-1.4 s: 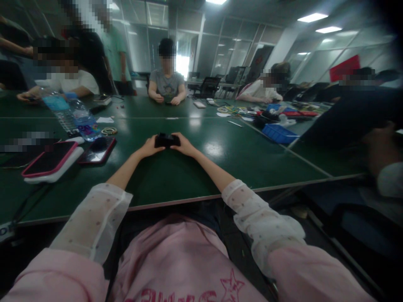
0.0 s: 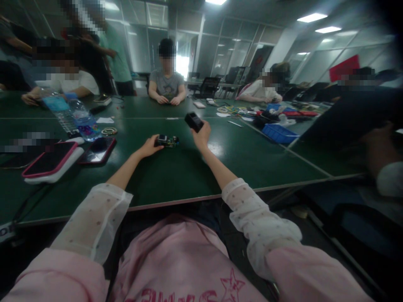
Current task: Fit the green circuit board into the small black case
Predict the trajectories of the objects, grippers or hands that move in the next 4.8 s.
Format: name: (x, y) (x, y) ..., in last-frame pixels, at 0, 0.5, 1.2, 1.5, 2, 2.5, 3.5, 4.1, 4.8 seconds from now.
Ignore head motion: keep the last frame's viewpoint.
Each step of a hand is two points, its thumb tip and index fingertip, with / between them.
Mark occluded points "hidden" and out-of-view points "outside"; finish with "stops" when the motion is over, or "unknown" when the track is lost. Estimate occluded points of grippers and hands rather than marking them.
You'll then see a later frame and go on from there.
small black case cover: (194, 122) (198, 133) (197, 133) (198, 133) (197, 133) (197, 132) (169, 134) (167, 140) (167, 140)
right hand: (193, 129)/(200, 120) (196, 139)/(205, 132) (196, 139)/(204, 132) (197, 138)/(205, 132) (197, 136)/(205, 131) (198, 136)/(204, 131) (172, 137)/(173, 127) (173, 147)/(170, 135) (173, 147)/(170, 135)

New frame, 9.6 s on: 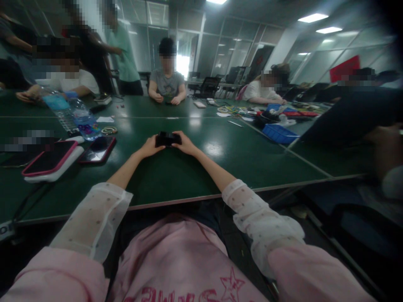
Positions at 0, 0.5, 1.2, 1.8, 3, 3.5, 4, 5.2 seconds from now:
small black case cover: (169, 138) (170, 136) (188, 126) (189, 133) (183, 124) (170, 134) (167, 139) (168, 139)
right hand: (173, 145)/(172, 134) (172, 143)/(173, 131) (190, 132)/(194, 123) (190, 139)/(195, 131) (185, 127)/(187, 122) (175, 137)/(173, 130) (174, 134)/(175, 129) (173, 145)/(172, 135)

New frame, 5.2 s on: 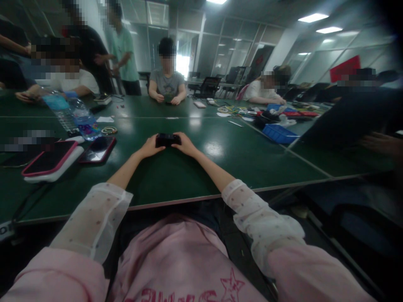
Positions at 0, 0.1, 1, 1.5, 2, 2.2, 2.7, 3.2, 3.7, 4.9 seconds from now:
small black case cover: (168, 139) (168, 139) (169, 138) (170, 136) (174, 129) (178, 126) (189, 133) (188, 133) (188, 133) (184, 131)
right hand: (173, 145)/(172, 135) (173, 145)/(172, 135) (173, 144)/(173, 133) (173, 142)/(175, 131) (174, 135)/(179, 126) (179, 133)/(184, 124) (190, 138)/(195, 131) (187, 136)/(193, 131) (189, 137)/(195, 131) (187, 135)/(190, 128)

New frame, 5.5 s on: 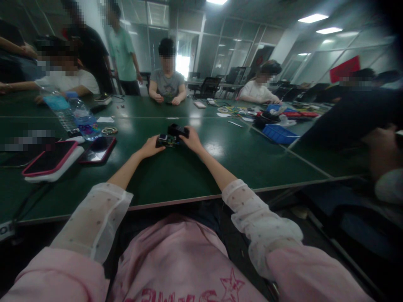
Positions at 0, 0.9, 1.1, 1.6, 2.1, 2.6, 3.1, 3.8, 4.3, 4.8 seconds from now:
small black case cover: (178, 131) (177, 131) (177, 128) (174, 133) (174, 133) (174, 133) (172, 134) stops
right hand: (181, 136)/(183, 128) (180, 135)/(182, 126) (179, 132)/(182, 124) (175, 135)/(178, 127) (175, 136)/(178, 128) (174, 137)/(178, 130) (174, 139)/(177, 130) (173, 139)/(177, 131) (173, 140)/(177, 130) (172, 138)/(174, 128)

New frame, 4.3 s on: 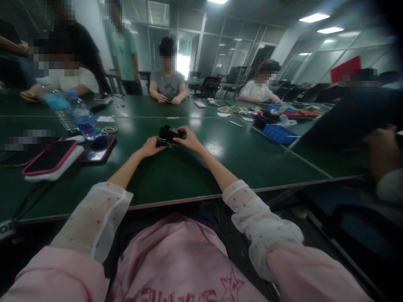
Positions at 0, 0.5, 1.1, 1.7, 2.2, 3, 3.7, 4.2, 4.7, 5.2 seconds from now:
small black case cover: (172, 133) (170, 132) (167, 139) (168, 139) (168, 141) (168, 139) (169, 136) (177, 127) (193, 129) (194, 133)
left hand: (165, 147)/(164, 142) (165, 147)/(163, 141) (165, 148)/(157, 131) (165, 147)/(163, 135) (166, 149)/(163, 140) (166, 149)/(160, 136) (165, 148)/(160, 137) (165, 148)/(162, 137) (165, 147)/(163, 138) (166, 147)/(164, 141)
right hand: (173, 139)/(177, 130) (172, 137)/(175, 128) (172, 135)/(175, 128) (169, 145)/(171, 134) (170, 147)/(170, 135) (170, 145)/(171, 134) (171, 143)/(172, 131) (175, 131)/(181, 123) (192, 132)/(200, 127) (193, 138)/(199, 131)

